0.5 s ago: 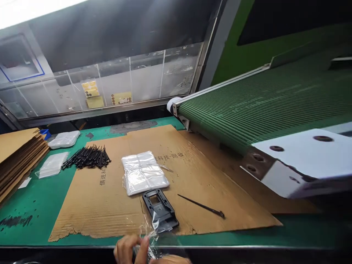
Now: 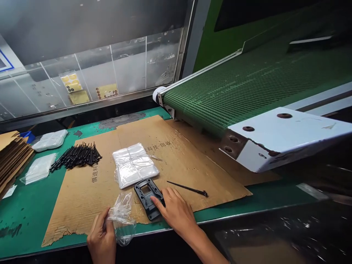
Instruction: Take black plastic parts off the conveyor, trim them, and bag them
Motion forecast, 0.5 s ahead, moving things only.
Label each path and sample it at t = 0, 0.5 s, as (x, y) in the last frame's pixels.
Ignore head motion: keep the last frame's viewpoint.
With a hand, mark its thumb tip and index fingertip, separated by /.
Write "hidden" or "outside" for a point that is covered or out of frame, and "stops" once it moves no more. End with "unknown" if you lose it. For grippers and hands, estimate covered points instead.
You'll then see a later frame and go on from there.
black rectangular plastic part: (150, 199) (146, 248)
clear plastic bag: (122, 217) (137, 213)
left hand: (106, 217)/(108, 209) (124, 214)/(125, 204)
right hand: (154, 193)/(159, 196) (154, 245)/(156, 254)

